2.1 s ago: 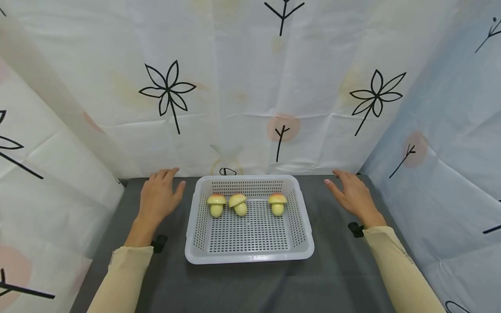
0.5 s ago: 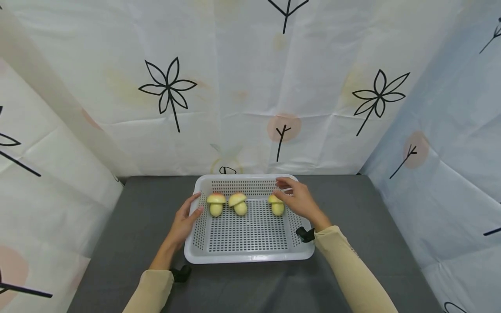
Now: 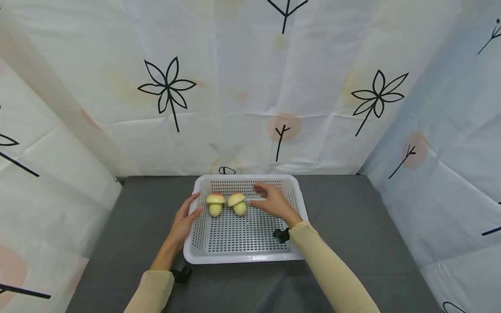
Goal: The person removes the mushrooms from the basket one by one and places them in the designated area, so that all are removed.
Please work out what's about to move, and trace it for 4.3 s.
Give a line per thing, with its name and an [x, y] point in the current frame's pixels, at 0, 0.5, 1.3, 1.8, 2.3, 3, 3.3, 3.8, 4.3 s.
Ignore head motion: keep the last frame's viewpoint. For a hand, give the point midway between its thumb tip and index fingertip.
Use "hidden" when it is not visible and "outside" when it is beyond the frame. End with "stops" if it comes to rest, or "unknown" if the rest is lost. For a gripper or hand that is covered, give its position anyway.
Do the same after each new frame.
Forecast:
yellow toy mushroom: [237, 203] [237, 203] [237, 203] [236, 204] [236, 204] [236, 205] [237, 203] [236, 198] [244, 194]
right hand: [249, 194] [240, 199] [236, 201] [235, 201] [232, 203] [233, 204] [234, 201] [234, 196] [243, 192]

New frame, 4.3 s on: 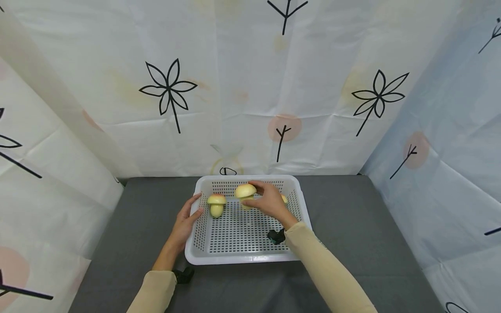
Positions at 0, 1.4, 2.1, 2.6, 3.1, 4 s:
yellow toy mushroom: [245, 195] [288, 190] [309, 190] [318, 189] [320, 191] [318, 201]
right hand: [244, 192] [288, 187] [310, 187] [319, 186] [322, 188] [321, 198]

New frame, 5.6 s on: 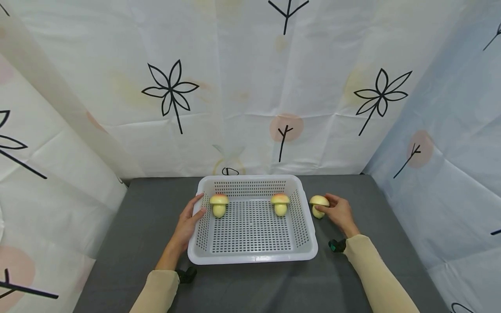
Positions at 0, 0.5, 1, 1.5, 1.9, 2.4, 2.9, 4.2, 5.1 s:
right hand: [322, 201] [323, 196] [322, 191] [310, 185] [297, 184] [275, 187] [252, 193] [223, 200] [216, 204]

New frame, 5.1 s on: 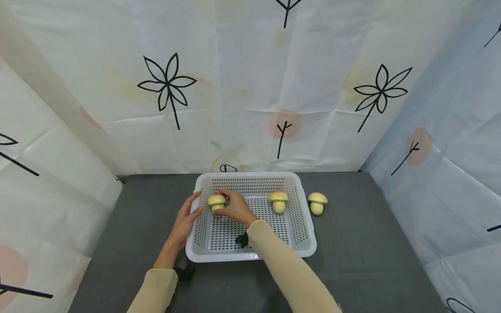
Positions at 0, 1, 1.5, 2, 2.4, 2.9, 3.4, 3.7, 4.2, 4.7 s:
yellow toy mushroom: [217, 203] [216, 208] [220, 204] [221, 199] [223, 198] [223, 196] [226, 196] [234, 195] [251, 192] [271, 190]
right hand: [214, 202] [214, 208] [218, 203] [219, 198] [220, 198] [220, 197] [224, 196] [232, 194] [249, 193] [271, 191]

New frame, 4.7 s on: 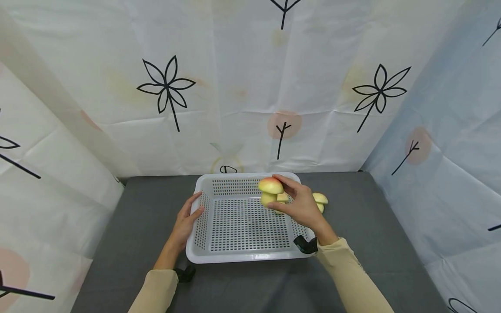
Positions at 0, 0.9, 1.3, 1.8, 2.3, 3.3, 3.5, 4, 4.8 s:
yellow toy mushroom: [270, 190] [306, 191] [323, 189] [333, 192] [339, 198] [337, 205] stops
right hand: [270, 191] [309, 192] [325, 190] [336, 192] [342, 197] [340, 204] [339, 203] [339, 203] [340, 196]

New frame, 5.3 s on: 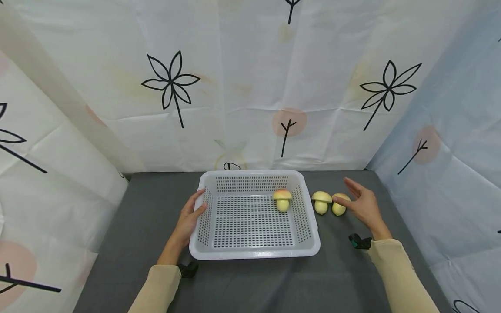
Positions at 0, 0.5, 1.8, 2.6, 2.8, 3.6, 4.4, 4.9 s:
yellow toy mushroom: [283, 199] [283, 199] [283, 199] [283, 199] [281, 199] [276, 202] [273, 199] [273, 195]
right hand: [341, 189] [325, 183] [280, 185] [277, 192] [277, 194] [275, 202] [272, 200] [272, 195]

